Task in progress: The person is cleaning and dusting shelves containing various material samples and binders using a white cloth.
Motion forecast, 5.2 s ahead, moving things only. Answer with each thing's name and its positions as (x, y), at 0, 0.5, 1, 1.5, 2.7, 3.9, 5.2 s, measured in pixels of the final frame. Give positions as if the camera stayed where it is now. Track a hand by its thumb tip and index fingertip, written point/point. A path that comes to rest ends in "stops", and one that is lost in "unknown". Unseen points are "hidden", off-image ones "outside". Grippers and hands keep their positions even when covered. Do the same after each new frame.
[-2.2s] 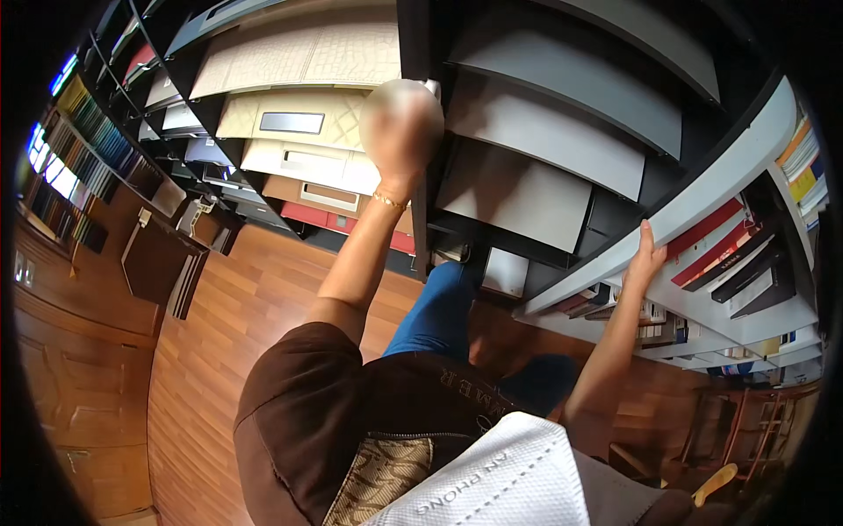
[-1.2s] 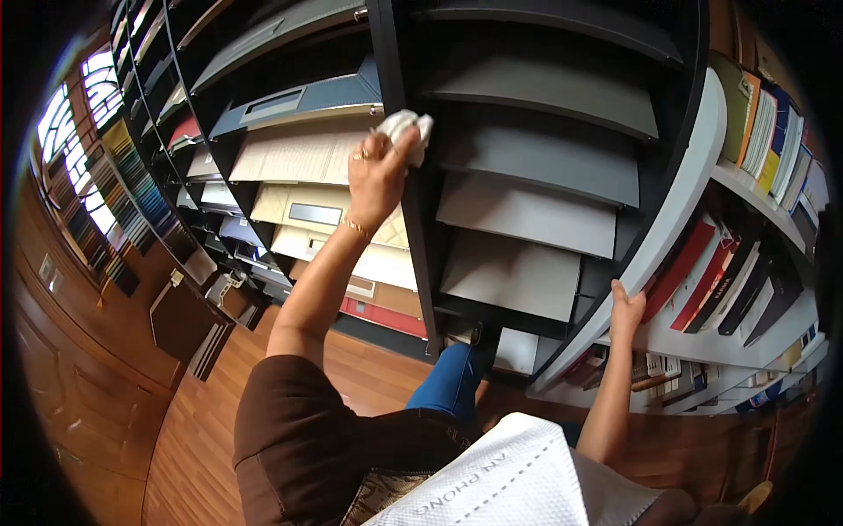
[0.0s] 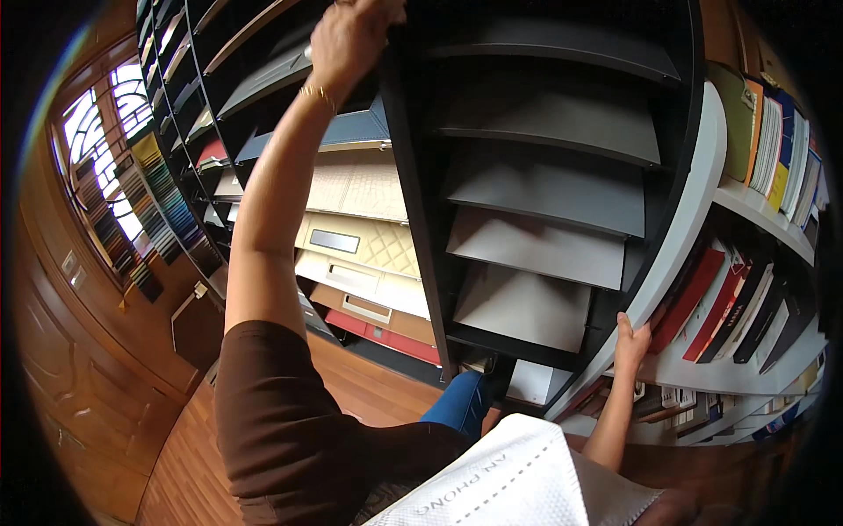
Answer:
white cleaning cloth: hidden (309, 11) (348, 98) (384, 141) (517, 142) (548, 146) (630, 289)
left hand: (386, 8)/outside outside (404, 102)/(406, 90) (420, 155)/(417, 141) (575, 130)/(565, 115) (592, 137)/(582, 121) (628, 301)/(645, 271)

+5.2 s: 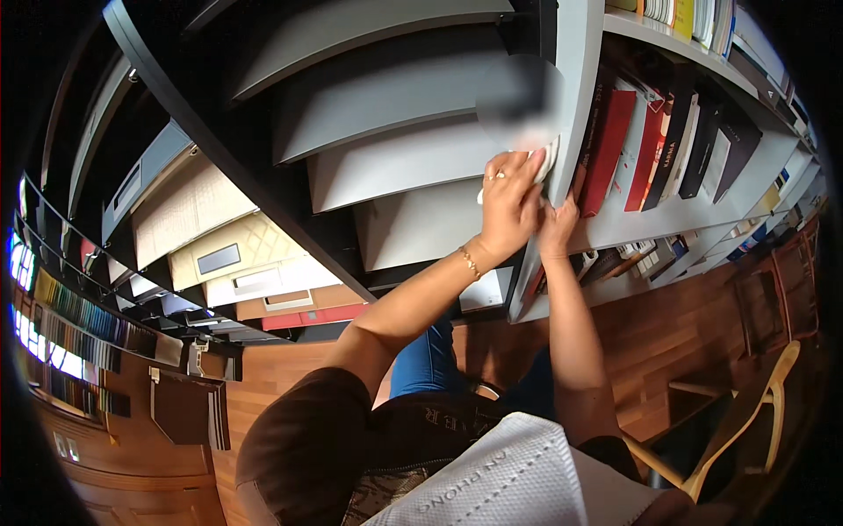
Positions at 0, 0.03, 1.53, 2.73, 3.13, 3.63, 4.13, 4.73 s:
white cleaning cloth: (533, 164) (527, 165) hidden (338, 160) (486, 158) hidden hidden (421, 169)
left hand: (537, 177)/(544, 138) (528, 184)/(534, 145) (332, 116)/(324, 109) (353, 184)/(353, 147) (476, 184)/(496, 153) (331, 157)/(326, 141) (445, 102)/(440, 88) (417, 198)/(438, 171)

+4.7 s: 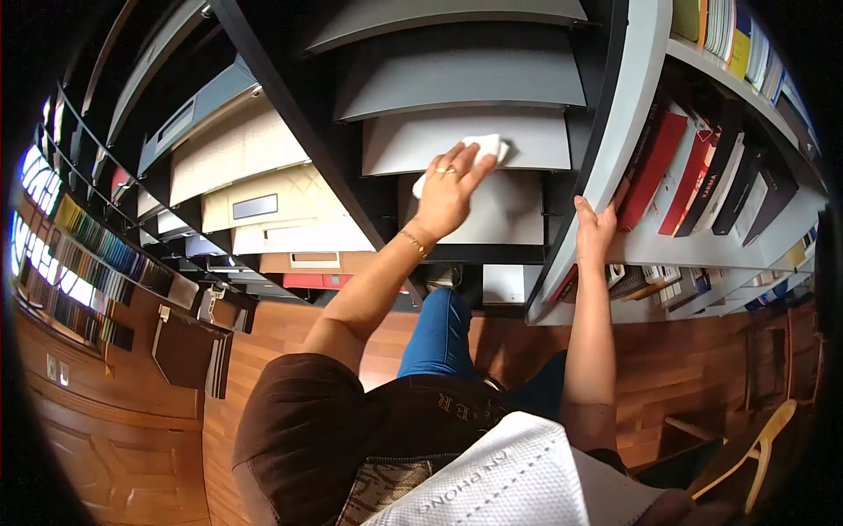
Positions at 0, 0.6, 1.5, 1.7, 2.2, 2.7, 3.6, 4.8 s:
white cleaning cloth: (474, 154) (470, 100) (462, 31) (465, 37) (478, 38) (490, 40) (402, 87) (374, 87)
left hand: (466, 181)/(491, 158) (367, 73)/(368, 54) (535, 18)/(523, 3) (524, 32)/(516, 24) (381, 24)/(372, 12) (534, 43)/(531, 32) (401, 129)/(408, 76) (368, 115)/(370, 80)

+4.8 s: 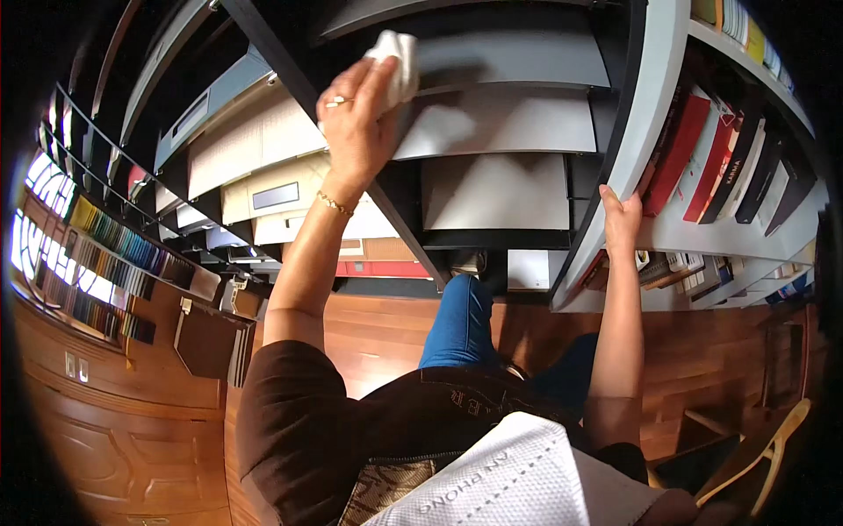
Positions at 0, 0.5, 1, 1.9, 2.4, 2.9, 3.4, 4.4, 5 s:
white cleaning cloth: (393, 68) outside outside outside outside (385, 53) (547, 63) hidden (550, 33)
left hand: (388, 97)/(388, 61) (483, 7)/outside (572, 4)/outside outside outside (390, 78)/(393, 39) (536, 94)/(540, 58) (460, 1)/outside (595, 66)/(569, 41)

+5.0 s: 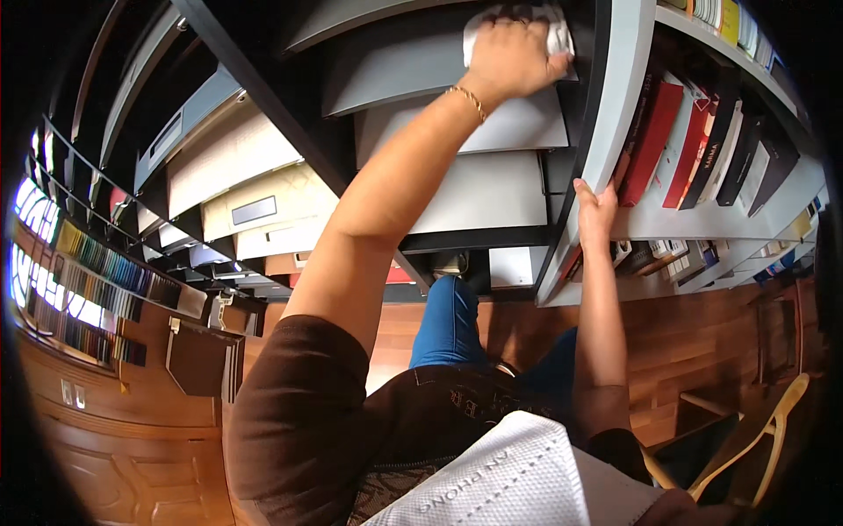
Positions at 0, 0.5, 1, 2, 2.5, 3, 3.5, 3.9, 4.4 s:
white cleaning cloth: (519, 34) (435, 123) (433, 130) (427, 144) (429, 191) (471, 189) (512, 188) (480, 213) (549, 295)
left hand: (565, 65)/(539, 41) (444, 140)/(431, 116) (445, 59)/(442, 45) (439, 168)/(431, 136) (448, 216)/(434, 192) (468, 158)/(463, 144) (542, 216)/(542, 186) (483, 235)/(489, 214) (524, 288)/(536, 280)
right hand: (577, 179)/(588, 167) (578, 183)/(588, 167) (579, 184)/(591, 173) (580, 181)/(592, 167) (566, 207)/(574, 209) (569, 207)/(578, 206) (568, 211)/(586, 202) (568, 215)/(589, 209) (547, 285)/(563, 259)

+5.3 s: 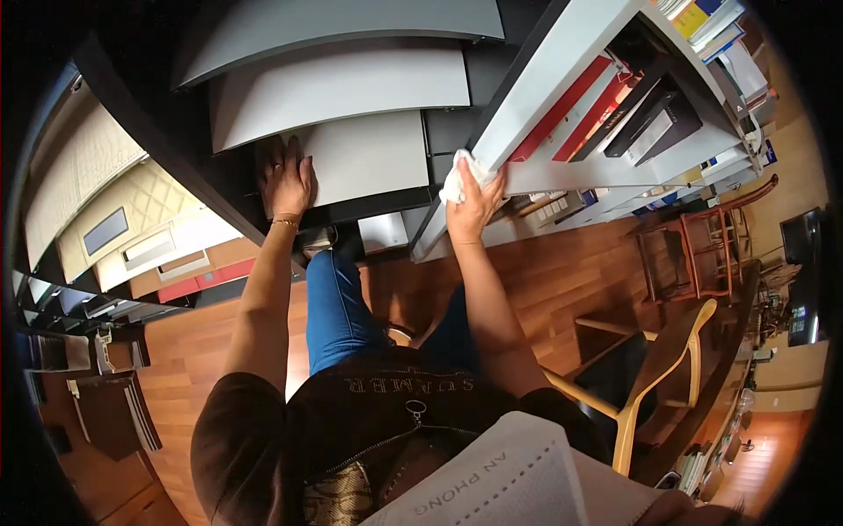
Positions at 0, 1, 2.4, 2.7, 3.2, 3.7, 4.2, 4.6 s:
white cleaning cloth: (462, 175) outside (649, 30) (645, 29) (688, 120) (520, 175) (533, 176) (511, 190)
left hand: (306, 162)/(292, 139) (311, 169)/(298, 146) (305, 161)/(286, 149) (302, 166)/(284, 151) (304, 164)/(286, 152) (300, 166)/(280, 153) (298, 162)/(279, 147) (301, 162)/(283, 146)

